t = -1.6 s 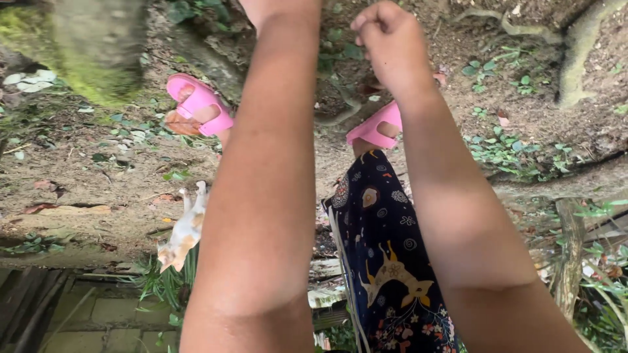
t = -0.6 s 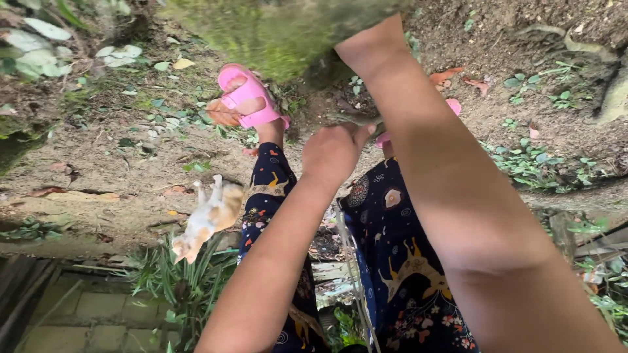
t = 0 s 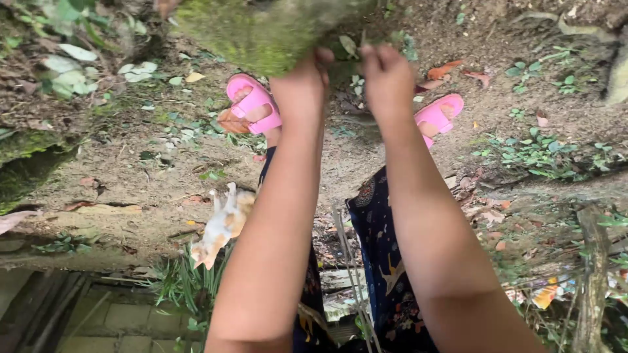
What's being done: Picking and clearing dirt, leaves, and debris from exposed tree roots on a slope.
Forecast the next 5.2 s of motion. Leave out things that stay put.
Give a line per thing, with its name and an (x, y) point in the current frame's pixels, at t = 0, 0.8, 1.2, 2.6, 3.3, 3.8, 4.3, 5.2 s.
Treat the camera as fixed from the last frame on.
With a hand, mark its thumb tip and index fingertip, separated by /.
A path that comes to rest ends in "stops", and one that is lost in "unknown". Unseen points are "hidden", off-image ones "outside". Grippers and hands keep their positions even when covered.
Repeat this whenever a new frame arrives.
left hand: (314, 41)/(326, 60) outside/(284, 6) (369, 17)/(359, 54) outside unknown
right hand: (364, 48)/(371, 65) (454, 49)/(450, 50) (452, 60)/(448, 59) unknown

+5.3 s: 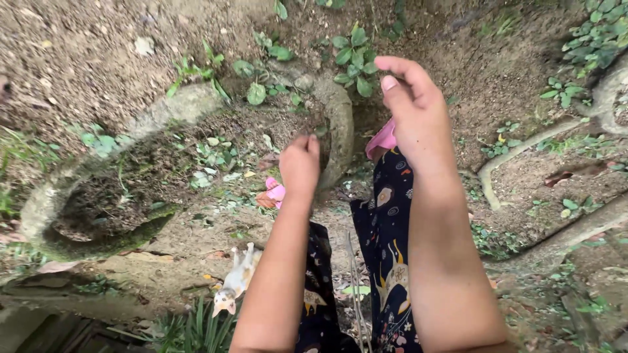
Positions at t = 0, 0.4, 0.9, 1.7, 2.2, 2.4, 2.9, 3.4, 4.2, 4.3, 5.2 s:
narrow-leaved green weed: (195, 71) (195, 71) (195, 71) (212, 63) (235, 64) (217, 61) hidden hidden hidden hidden hidden
round-leaved trailing sprig: (262, 71) (262, 71) (262, 71) (262, 71) (262, 71) (262, 71) (281, 46) (253, 54) (262, 46) (261, 39) (267, 69)
left hand: (315, 137)/(311, 143) (330, 127)/(330, 140) (256, 92)/(205, 105) (189, 58)/(191, 62) (220, 54)/(216, 59) (212, 53)/(206, 59) (267, 78)/(264, 25) (225, 58)/(229, 55) (250, 45)/(256, 44) (255, 37)/(254, 40) (255, 77)/(265, 59)
right hand: (385, 82)/(379, 64) (384, 76)/(376, 58) (345, 101)/(340, 81) (348, 109)/(347, 91) (351, 117)/(350, 98) (356, 118)/(357, 100) (367, 123)/(370, 107) (371, 127)/(373, 110) (371, 125)/(373, 108) (374, 123)/(376, 107) (379, 105)/(381, 87)

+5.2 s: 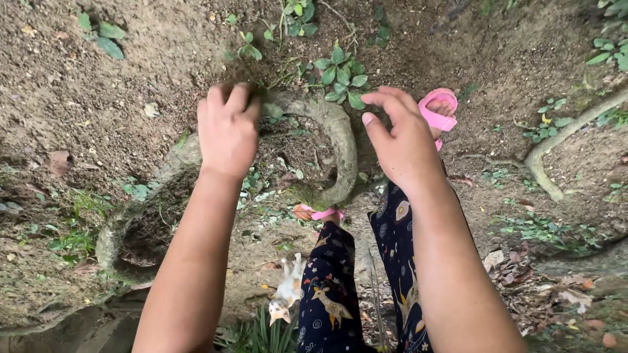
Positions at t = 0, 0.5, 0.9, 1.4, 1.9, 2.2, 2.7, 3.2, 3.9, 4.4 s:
round-leaved trailing sprig: (261, 102) (186, 68) (239, 77) stops
weed with broad blue-green leaves: (103, 36) (103, 36) (116, 34) (107, 22) hidden hidden hidden hidden hidden hidden
leafy green weed clump: (341, 76) (341, 76) (341, 76) (341, 76) (341, 76) (355, 74) (345, 87) (354, 86) (356, 73) (343, 73)
left hand: (250, 112)/(256, 94) (160, 71)/(104, 48) (108, 39)/(80, 30) (95, 43)/(105, 33) (351, 101)/(323, 64) (347, 65)/(331, 63) (317, 68)/(311, 72) (288, 95)/(286, 95) (345, 83)/(332, 86) (338, 90)/(328, 91)
right hand: (367, 118)/(368, 99) (359, 112)/(359, 93) (359, 113)/(359, 93) (364, 116)/(363, 96) (382, 102)/(381, 81) (395, 100)/(395, 78) (408, 103)/(407, 85) (407, 106)/(407, 88) (402, 109)/(402, 90) (414, 103)/(414, 82)

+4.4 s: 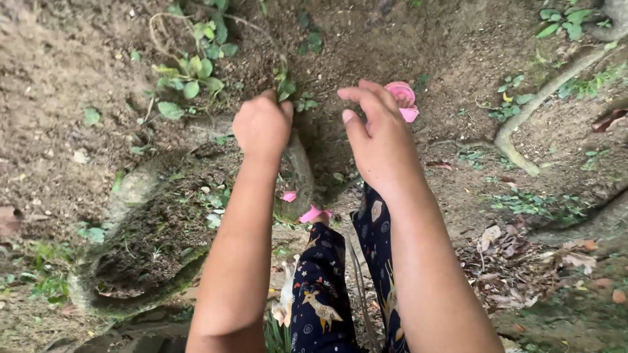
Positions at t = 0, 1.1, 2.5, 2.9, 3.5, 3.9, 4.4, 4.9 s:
left hand: (284, 103)/(275, 105) (309, 100)/(298, 102) outside outside (194, 234)/(137, 217) (212, 339)/(191, 318) outside outside
right hand: (346, 115)/(344, 93) (355, 86)/(352, 61) (307, 79)/(300, 53) (306, 97)/(302, 75) (299, 175)/(297, 142) (280, 279)/(269, 253) outside outside

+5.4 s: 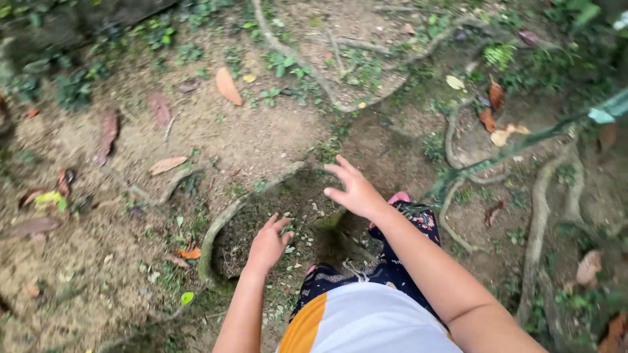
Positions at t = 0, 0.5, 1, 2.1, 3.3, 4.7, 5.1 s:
left hand: (291, 235)/(288, 220) (313, 234)/(312, 220) (508, 258)/(538, 239) (445, 241)/(436, 231) (427, 283)/(423, 277) (427, 240)/(415, 243) (424, 239)/(418, 242)
right hand: (329, 193)/(328, 166) (526, 171)/(530, 160) (463, 186)/(459, 174) (508, 324)/(503, 318) (498, 346)/(491, 339) (425, 264)/(421, 268) (412, 256)/(410, 261)

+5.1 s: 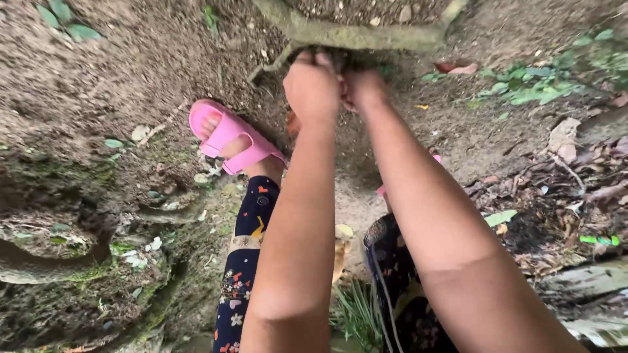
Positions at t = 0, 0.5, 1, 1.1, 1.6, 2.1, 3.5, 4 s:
small weed with dirt-covered roots: (358, 67) (347, 76) (382, 79) (388, 111) hidden hidden hidden hidden
left hand: (322, 54)/(319, 65) (302, 105)/(303, 122) (325, 104)/(328, 115) (335, 104)/(340, 113) (431, 81)/(413, 85) (423, 75)/(415, 84) (462, 109)/(428, 116) unknown
right hand: (341, 69)/(342, 83) (342, 71)/(338, 84) (355, 92)/(354, 116) (370, 138)/(369, 146) (499, 125)/(483, 123) (511, 81)/(487, 89) (498, 85)/(490, 99) (506, 137)/(502, 137)

